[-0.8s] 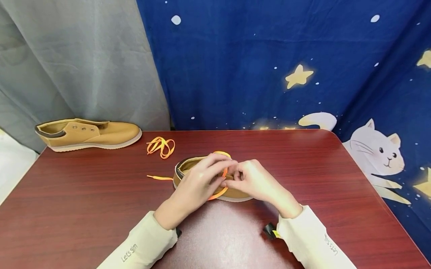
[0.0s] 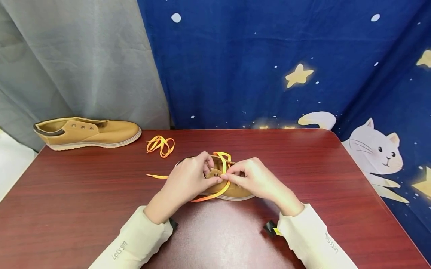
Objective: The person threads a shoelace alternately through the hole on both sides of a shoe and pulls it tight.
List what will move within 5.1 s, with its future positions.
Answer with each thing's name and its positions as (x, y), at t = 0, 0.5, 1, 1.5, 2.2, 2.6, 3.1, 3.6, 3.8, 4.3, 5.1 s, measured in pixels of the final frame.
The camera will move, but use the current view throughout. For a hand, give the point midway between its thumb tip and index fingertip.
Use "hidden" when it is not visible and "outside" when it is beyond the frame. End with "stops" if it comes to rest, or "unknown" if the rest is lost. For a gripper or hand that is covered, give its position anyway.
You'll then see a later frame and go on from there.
left hand: (213, 175) (207, 174) (211, 181) (215, 178) (209, 163) (199, 152) (186, 140) (177, 129) (169, 123) (155, 115) (178, 138)
right hand: (220, 181) (219, 181) (219, 183) (226, 183) stops

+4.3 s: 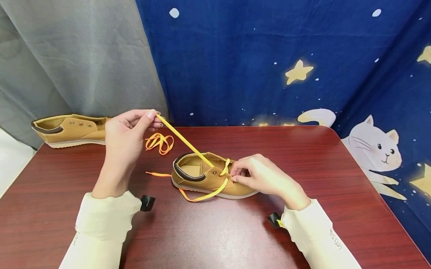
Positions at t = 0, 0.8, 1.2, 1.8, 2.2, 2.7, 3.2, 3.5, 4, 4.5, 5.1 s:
orange-yellow shoelace: (222, 172) (221, 173) (221, 183) (222, 173) (223, 177) (222, 182) (223, 183) (223, 183) (223, 183) (205, 216) (212, 179)
left hand: (153, 113) (177, 136) (187, 149) (191, 150) stops
right hand: (229, 179) (227, 179) (219, 186) (200, 205) (193, 210) (186, 225) (172, 203) (167, 201) (169, 206) (174, 194) (204, 159)

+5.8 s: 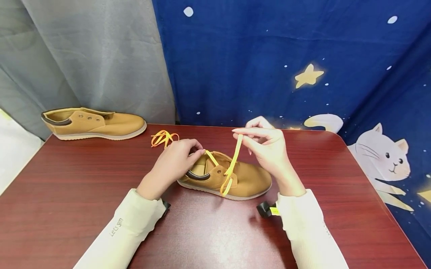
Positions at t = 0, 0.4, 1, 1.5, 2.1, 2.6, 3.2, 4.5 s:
left hand: (199, 152) (200, 148) (215, 151) (218, 155) (219, 156) (218, 155) (218, 159) (211, 165)
right hand: (233, 135) (234, 132) (231, 139) (232, 141) (229, 146) (226, 148) (223, 151) (229, 164)

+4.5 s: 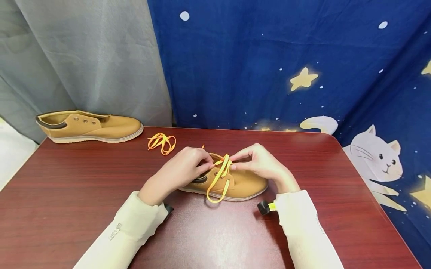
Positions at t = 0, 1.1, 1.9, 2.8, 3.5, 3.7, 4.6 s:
orange-yellow shoelace: (222, 172) (214, 167) (207, 172) (206, 173) (212, 167) (213, 167) (209, 165)
left hand: (208, 167) (172, 192) (153, 220) (157, 222) (203, 171) (204, 170) (190, 173)

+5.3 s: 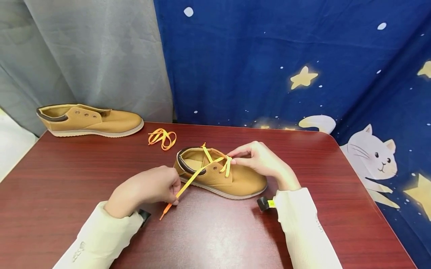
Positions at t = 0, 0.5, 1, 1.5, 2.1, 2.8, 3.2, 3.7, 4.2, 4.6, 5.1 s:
orange-yellow shoelace: (204, 167) (202, 163) (204, 152) (210, 151) (213, 154) (213, 156) (211, 161) (214, 164) (213, 170) stops
left hand: (169, 203) (176, 202) (193, 168) (210, 157) (209, 163) (210, 164) (205, 174) (204, 175) (205, 174) (206, 173) (206, 163)
right hand: (226, 159) (226, 159) (214, 172) (215, 174) (214, 174) (213, 180) (215, 181) (212, 194) (199, 218) (190, 244) (187, 230)

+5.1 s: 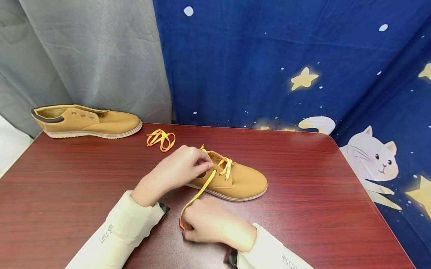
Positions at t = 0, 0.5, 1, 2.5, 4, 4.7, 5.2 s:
left hand: (206, 165) (196, 149) (203, 150) (208, 149) (209, 154) stops
right hand: (186, 234) (186, 225) (204, 182) (216, 153) (217, 150) (226, 140) (218, 156)

